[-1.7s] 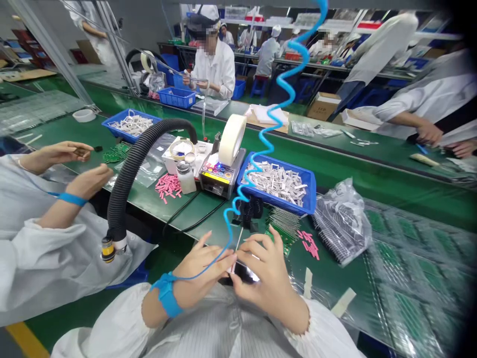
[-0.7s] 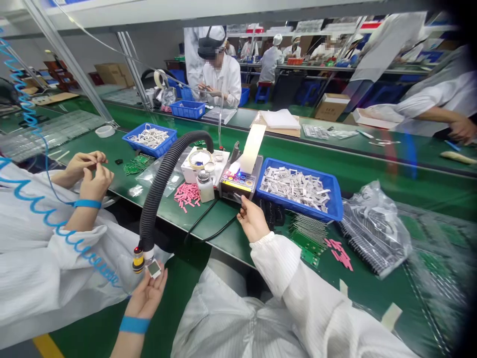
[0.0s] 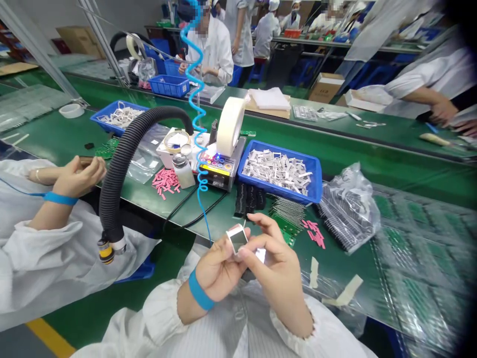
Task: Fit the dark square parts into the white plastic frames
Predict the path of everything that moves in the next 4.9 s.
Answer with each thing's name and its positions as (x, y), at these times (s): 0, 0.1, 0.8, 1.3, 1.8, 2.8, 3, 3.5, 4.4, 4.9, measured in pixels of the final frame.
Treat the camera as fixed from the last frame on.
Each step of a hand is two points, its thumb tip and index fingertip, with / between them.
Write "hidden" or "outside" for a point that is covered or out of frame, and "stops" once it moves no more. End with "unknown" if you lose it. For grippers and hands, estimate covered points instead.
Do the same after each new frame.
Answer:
white plastic frame with dark screen: (238, 239) (241, 241) (242, 240) (255, 289) (251, 267) (248, 286) (244, 284) (235, 279) hidden hidden
green circuit board: (286, 234) (286, 234) (286, 234) (286, 234) (285, 235) (262, 282) (257, 283) (259, 286) (323, 202) (345, 145)
left hand: (232, 242)/(238, 229) (235, 242)/(239, 230) (240, 240)/(241, 228) (251, 289)/(262, 277) (247, 265)/(258, 250) (244, 266)/(264, 282) (240, 263)/(259, 284) (234, 264)/(253, 288) (262, 236)/(263, 223) unknown
right hand: (241, 246)/(241, 253) (247, 241)/(247, 249) (249, 234)/(251, 239) (259, 287)/(253, 285) (284, 244)/(285, 237) (270, 279)/(258, 261) (264, 280)/(251, 265) (263, 281)/(249, 269) (299, 216)/(298, 210) (319, 154)/(320, 150)

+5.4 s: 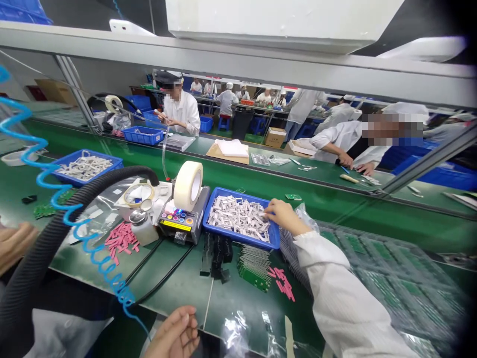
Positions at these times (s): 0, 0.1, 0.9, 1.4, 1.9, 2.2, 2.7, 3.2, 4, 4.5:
white plastic frame: hidden (267, 211) outside outside outside outside outside outside outside outside
dark square screen: hidden hidden (223, 272) (130, 310) outside outside outside outside (190, 343) outside
left hand: (190, 313)/(192, 312) (189, 315)/(191, 314) (186, 353)/(200, 336) outside/(28, 348) outside outside outside outside outside/(185, 347) outside
right hand: (266, 215)/(264, 215) (266, 212)/(264, 214) (224, 277)/(221, 267) (130, 316)/(131, 314) outside outside outside outside (225, 327)/(224, 325) outside/(191, 344)

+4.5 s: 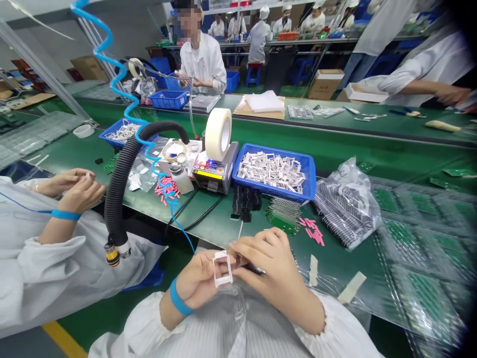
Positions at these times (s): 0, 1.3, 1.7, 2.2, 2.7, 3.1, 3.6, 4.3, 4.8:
white plastic frame: (222, 268) (231, 288) (218, 253) (232, 266) (237, 255) (245, 265) (247, 255) (245, 259) (251, 277)
dark square screen: (240, 260) (241, 262) (233, 245) (242, 256) (255, 255) (245, 266) (247, 255) (245, 259) (251, 277)
small pink strip: hidden hidden hidden hidden hidden hidden (313, 225) (315, 215) (261, 262)
left hand: (215, 267)/(233, 261) (227, 296)/(245, 281) (212, 245)/(228, 247) (225, 262)/(243, 259) (231, 251)/(248, 245) (236, 262)/(255, 260) (240, 248)/(250, 243) (239, 253)/(251, 248) (243, 272)/(259, 267)
right hand: (232, 265)/(230, 248) (249, 251)/(249, 260) (262, 249)/(264, 260) (240, 259)/(236, 248) (260, 262)/(259, 245) (252, 272)/(247, 252) (310, 224)/(300, 214) (315, 211)/(314, 216) (262, 252)/(256, 242)

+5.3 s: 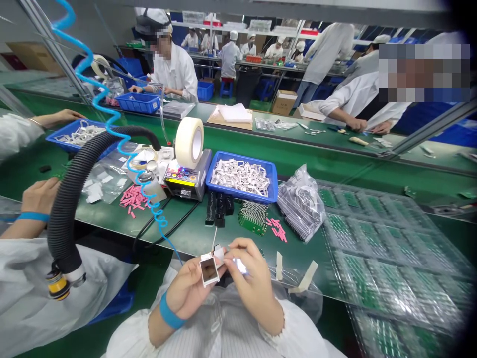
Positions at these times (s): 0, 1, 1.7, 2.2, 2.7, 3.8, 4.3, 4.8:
white plastic frame: (209, 268) (209, 260) (211, 255) (211, 248) (204, 257) hidden hidden hidden
left hand: (201, 265)/(215, 255) (202, 262)/(212, 248) (206, 250)/(215, 249) (202, 242)/(213, 244) (197, 255)/(212, 248) unknown
right hand: (231, 258)/(226, 262) (227, 256)/(219, 238) (240, 245)/(236, 238) unknown

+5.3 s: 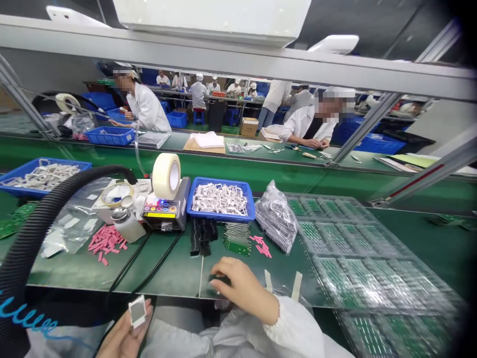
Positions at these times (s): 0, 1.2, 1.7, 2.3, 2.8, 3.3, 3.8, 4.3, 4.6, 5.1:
white plastic frame: (138, 311) (130, 312) (140, 307) (143, 305) (141, 287) (198, 314) (202, 306) (205, 309) (201, 321) (193, 345)
small pink strip: hidden hidden hidden hidden hidden hidden (203, 320) (211, 320) (204, 332) (190, 353)
green circuit board: (237, 248) (237, 248) (237, 248) (237, 248) (237, 248) (237, 248) (236, 246) (206, 286) (193, 296) (195, 319)
left hand: (137, 313)/(142, 302) (126, 313)/(127, 302) (135, 309)/(146, 292) (135, 311)/(142, 290) (150, 295)/(151, 283) (187, 317)/(202, 292) (194, 299)/(204, 290) (201, 307)/(205, 283) (191, 313)/(197, 289) (193, 311)/(206, 316)
right hand: (213, 283)/(211, 279) (169, 220)/(168, 225) (145, 311)/(148, 322) (151, 292)/(151, 300) (143, 323)/(135, 294) (200, 318)/(195, 322) (245, 248)/(250, 249) (228, 305)/(222, 310) (203, 330)/(193, 332) (216, 313)/(217, 315)

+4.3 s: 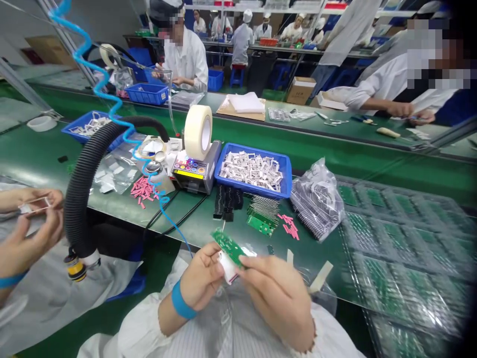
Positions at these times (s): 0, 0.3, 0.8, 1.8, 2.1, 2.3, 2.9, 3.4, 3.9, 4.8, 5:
white plastic frame: (227, 267) (222, 276) (213, 292) hidden hidden hidden hidden hidden hidden hidden hidden
small pink strip: (233, 278) (224, 285) (210, 297) hidden hidden hidden hidden hidden hidden hidden hidden
green circuit board: (230, 248) (215, 253) (215, 271) (213, 284) (212, 287) (212, 287) (223, 253) (302, 162) (298, 160) hidden hidden
white plastic frame: hidden hidden hidden hidden hidden hidden hidden hidden hidden (259, 194) (225, 273)
left hand: (223, 265)/(229, 246) (214, 267)/(221, 249) (215, 265)/(227, 273) (200, 265)/(216, 293) (200, 268)/(213, 296) (199, 269)/(212, 299) (220, 257)/(230, 246) (223, 228)/(229, 224) (205, 232)/(205, 230) (207, 244)/(212, 240) (225, 259)/(238, 247)
right hand: (252, 272)/(245, 274) (225, 284)/(214, 283) (240, 276)/(242, 278) (238, 270)/(234, 282) (236, 271)/(232, 283) (237, 273)/(232, 283) (231, 268)/(237, 241) (300, 171)/(301, 165) (295, 156)/(298, 152) (266, 188)/(263, 192) (228, 259)/(226, 272)

